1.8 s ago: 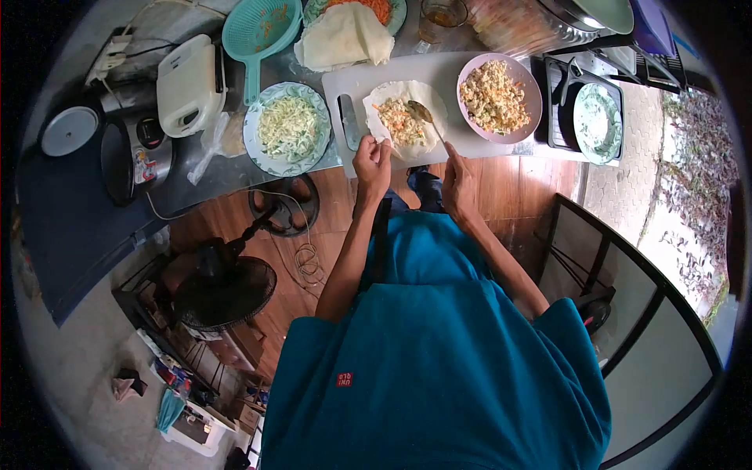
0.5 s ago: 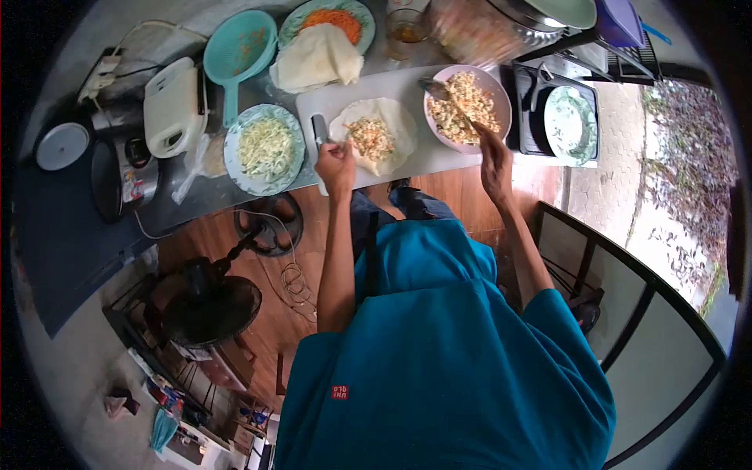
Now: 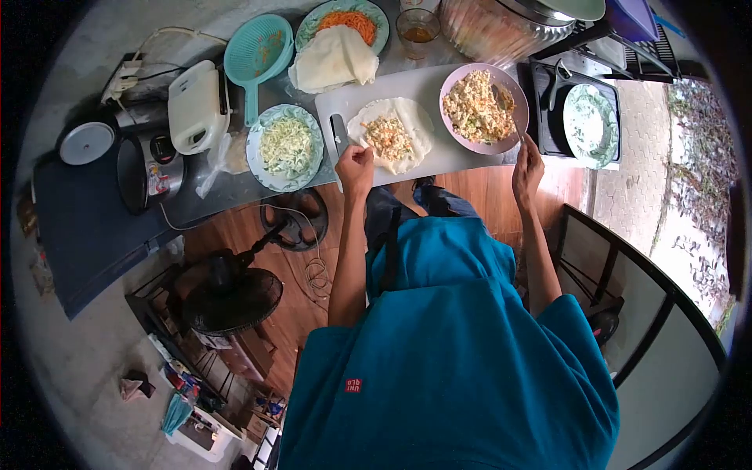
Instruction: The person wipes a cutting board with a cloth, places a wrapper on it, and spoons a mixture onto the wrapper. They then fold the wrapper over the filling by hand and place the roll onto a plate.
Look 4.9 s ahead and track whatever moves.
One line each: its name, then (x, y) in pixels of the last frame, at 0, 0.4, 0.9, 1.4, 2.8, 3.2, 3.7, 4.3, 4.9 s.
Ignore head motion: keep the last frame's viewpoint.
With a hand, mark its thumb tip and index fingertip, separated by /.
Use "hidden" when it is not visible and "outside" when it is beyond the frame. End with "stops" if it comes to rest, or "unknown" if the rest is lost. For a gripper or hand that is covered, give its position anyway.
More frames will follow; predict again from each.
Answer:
spring roll wrapper with filling: (390, 135) (390, 136) (393, 135) (395, 130) (405, 130) (401, 130) (393, 126) (391, 127) (381, 130)
left hand: (371, 149)/(366, 153) (373, 152)/(362, 150) (378, 152)/(371, 152) (387, 152)/(385, 151) (384, 131)/(387, 125) (390, 131)/(389, 110) (401, 168)/(395, 134) (402, 166)/(396, 136) (392, 164)/(386, 138)
right hand: (525, 145)/(525, 134) (522, 148)/(532, 144) (414, 184)/(420, 163) (390, 171)/(396, 152) (397, 153)/(399, 150) (405, 147)/(408, 151) (421, 143)/(426, 121) (422, 132)/(429, 133) (396, 140)/(394, 128)

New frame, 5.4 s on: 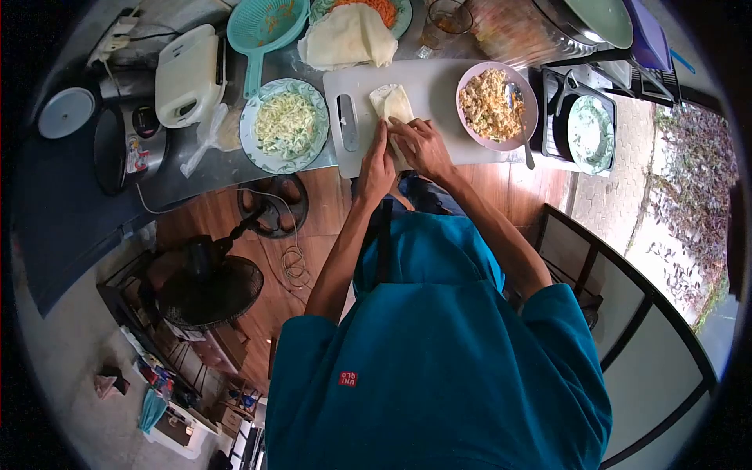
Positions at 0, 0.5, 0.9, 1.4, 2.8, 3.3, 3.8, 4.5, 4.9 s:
left hand: (388, 152)/(386, 122) (385, 151)/(397, 131) (393, 158)/(404, 147) (390, 154)/(405, 142) (392, 152)/(401, 142) (387, 156)/(393, 147) stops
right hand: (400, 140)/(392, 121) (419, 129)/(401, 108) (425, 166)/(417, 149) (417, 168)/(409, 150) (422, 156)/(413, 145) (417, 156)/(413, 149) (413, 156)/(406, 146) (410, 158)/(401, 148) (406, 150)/(407, 141)

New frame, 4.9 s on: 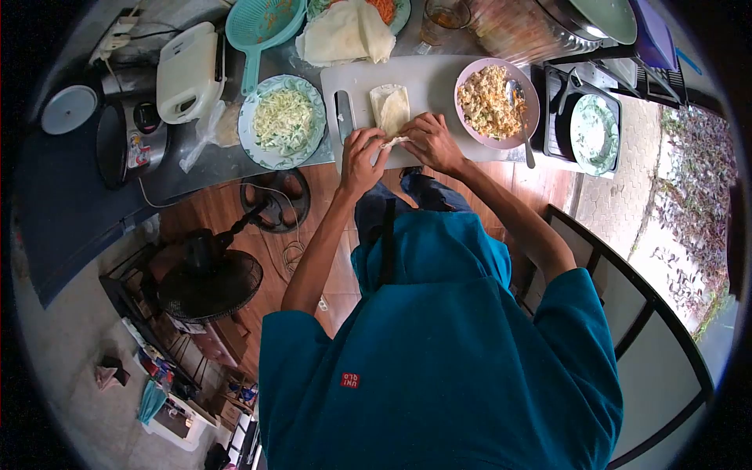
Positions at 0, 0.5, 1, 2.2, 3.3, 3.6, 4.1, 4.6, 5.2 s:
left hand: (386, 148)/(385, 141) (386, 148)/(385, 140) (387, 134)/(380, 132) (385, 136)/(388, 119) (386, 134)/(383, 113) (386, 133)/(384, 116) (387, 134)/(387, 118) (389, 135)/(391, 119) (387, 130)/(379, 98)
right hand: (403, 147)/(404, 138) (403, 145)/(399, 134) (399, 133)/(407, 128) (393, 104)/(405, 80) (393, 108)/(402, 92) (393, 105)/(392, 88) (386, 112)/(380, 95) (394, 111)/(386, 102) (395, 120)/(383, 111)

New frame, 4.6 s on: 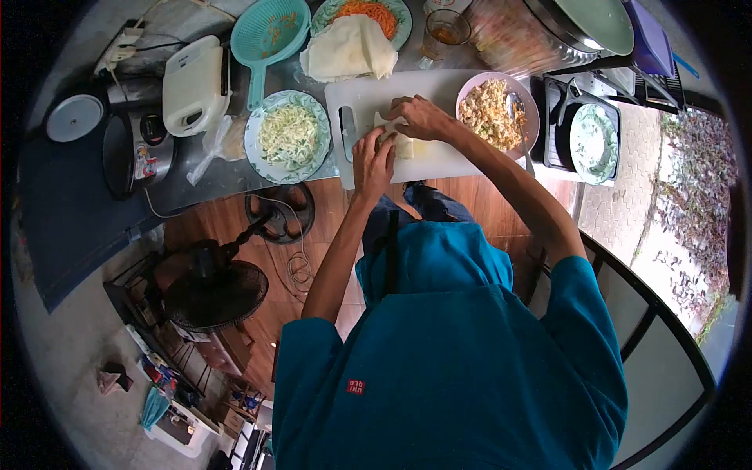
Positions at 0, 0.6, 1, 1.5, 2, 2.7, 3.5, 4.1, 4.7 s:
left hand: (393, 150)/(394, 135) (391, 146)/(383, 115) (392, 145)/(387, 115) (392, 145)/(382, 114) (392, 145)/(379, 105) (392, 141)/(379, 113) (389, 144)/(386, 132) (386, 145)/(385, 137) (387, 144)/(373, 127)
right hand: (397, 127)/(389, 118) (399, 135)/(387, 127) (393, 132)/(391, 111) (404, 127)/(397, 118) (391, 129)/(393, 116) (403, 133)/(397, 127) (417, 139)/(407, 133) (407, 147)/(406, 136) (406, 151)/(413, 135)

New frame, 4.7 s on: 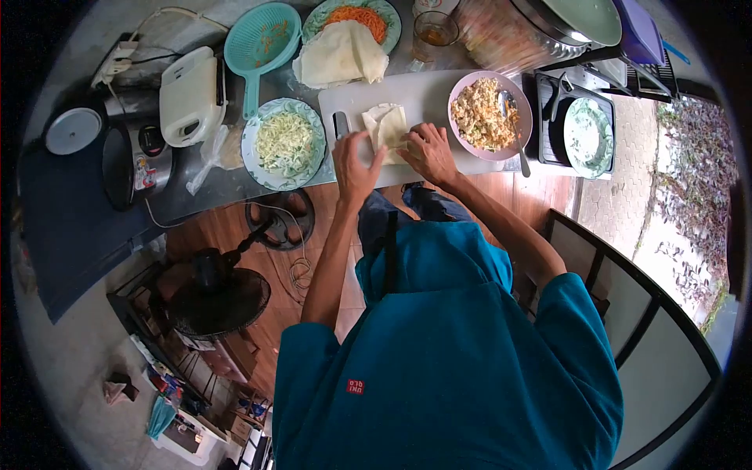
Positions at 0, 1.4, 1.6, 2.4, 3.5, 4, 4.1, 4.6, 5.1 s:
left hand: (381, 148)/(367, 131) (379, 174)/(389, 163) (382, 172)/(389, 161) (380, 176)/(385, 166) (374, 174)/(376, 166) stops
right hand: (400, 154)/(406, 138) (412, 170)/(412, 162) (408, 172)/(406, 163) (417, 166)/(417, 150) (586, 146)/(596, 133) (595, 151)/(599, 135) (595, 153)/(599, 137) (586, 158)/(593, 140) (613, 160)/(614, 144)

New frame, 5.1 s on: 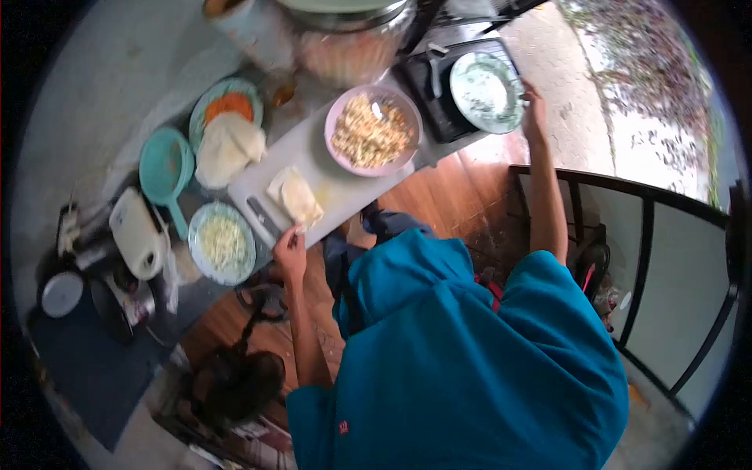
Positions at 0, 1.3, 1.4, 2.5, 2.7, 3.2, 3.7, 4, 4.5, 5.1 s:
left hand: (301, 232)/(299, 224) (303, 225)/(299, 224) (302, 225)/(298, 224) (299, 219)/(297, 219) (297, 216)/(295, 218) (294, 215)/(288, 219) (320, 227)/(298, 209) (325, 224)/(299, 207) (336, 231)/(312, 213) (332, 229)/(307, 210)
right hand: (524, 94)/(518, 77) (328, 210)/(300, 208) (328, 205)/(301, 204) (312, 216)/(291, 189) (308, 216)/(291, 191) (302, 208)/(293, 177) (298, 203)/(291, 171) (353, 171)/(353, 141) (518, 113)/(520, 99) (503, 103)/(501, 84)

